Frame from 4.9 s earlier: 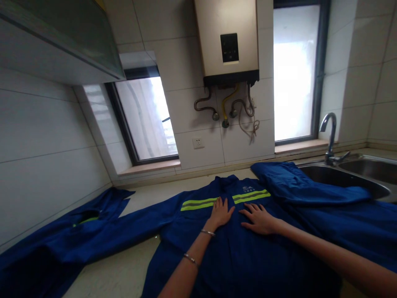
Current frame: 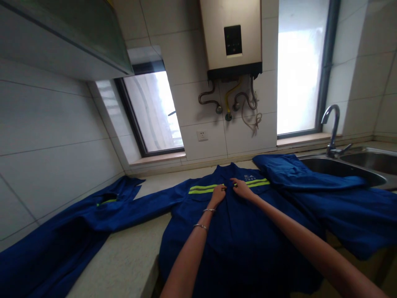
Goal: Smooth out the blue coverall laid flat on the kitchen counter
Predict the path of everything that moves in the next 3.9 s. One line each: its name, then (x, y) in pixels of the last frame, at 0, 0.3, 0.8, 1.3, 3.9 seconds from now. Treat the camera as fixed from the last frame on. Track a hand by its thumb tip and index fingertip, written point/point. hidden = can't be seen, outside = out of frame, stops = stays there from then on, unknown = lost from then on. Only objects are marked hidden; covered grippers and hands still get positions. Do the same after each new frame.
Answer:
blue coverall jacket with yellow reflective stripes: (233, 225) (233, 226) (233, 224) (231, 222) (225, 208)
left hand: (223, 191)/(228, 188) (222, 192)/(228, 189) (224, 190)/(225, 189) (211, 189)/(208, 184) unknown
right hand: (236, 187)/(230, 179) (229, 184)/(232, 182) (229, 183)/(228, 185) (240, 181)/(243, 175) (278, 166)/(281, 165)

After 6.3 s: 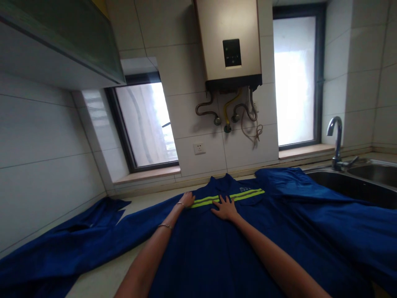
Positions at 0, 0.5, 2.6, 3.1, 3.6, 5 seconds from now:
blue coverall jacket with yellow reflective stripes: (228, 239) (228, 236) (229, 231) (230, 230) (230, 230) (226, 233)
left hand: (194, 196)/(193, 196) (206, 192)/(203, 192) (226, 166)/(224, 165) (228, 179)/(227, 174) (233, 186)/(230, 182) (216, 200)/(212, 195)

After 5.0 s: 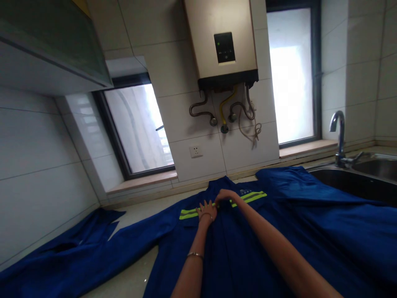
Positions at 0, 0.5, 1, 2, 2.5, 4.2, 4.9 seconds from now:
blue coverall jacket with yellow reflective stripes: (227, 243) (227, 239) (227, 239) (231, 248) (237, 260) (237, 267) (241, 293)
left hand: (215, 206)/(211, 201) (216, 206)/(210, 201) (216, 206)/(210, 201) (216, 205)/(211, 201) (217, 221)/(214, 211) (188, 245)/(188, 232) outside

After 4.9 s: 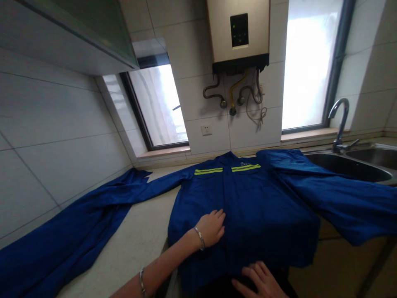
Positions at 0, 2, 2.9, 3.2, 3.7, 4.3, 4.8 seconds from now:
left hand: (225, 229)/(228, 215) outside/(233, 276) (235, 250)/(238, 241) (234, 249)/(238, 243) (236, 244)/(236, 245) (224, 226)/(226, 226) (225, 181)/(225, 179)
right hand: (245, 295)/(232, 286) (274, 280)/(269, 268) (247, 233)/(239, 228) (247, 238)/(236, 233) (247, 247)/(237, 243) (254, 239)/(249, 238) (223, 172)/(225, 169)

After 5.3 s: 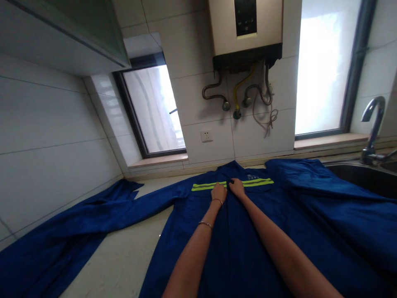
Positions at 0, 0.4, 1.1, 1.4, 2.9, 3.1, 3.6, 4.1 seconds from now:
left hand: (225, 187)/(223, 188) (225, 183)/(225, 180) (225, 184)/(223, 183) (224, 182)/(224, 181) (225, 180)/(227, 179) stops

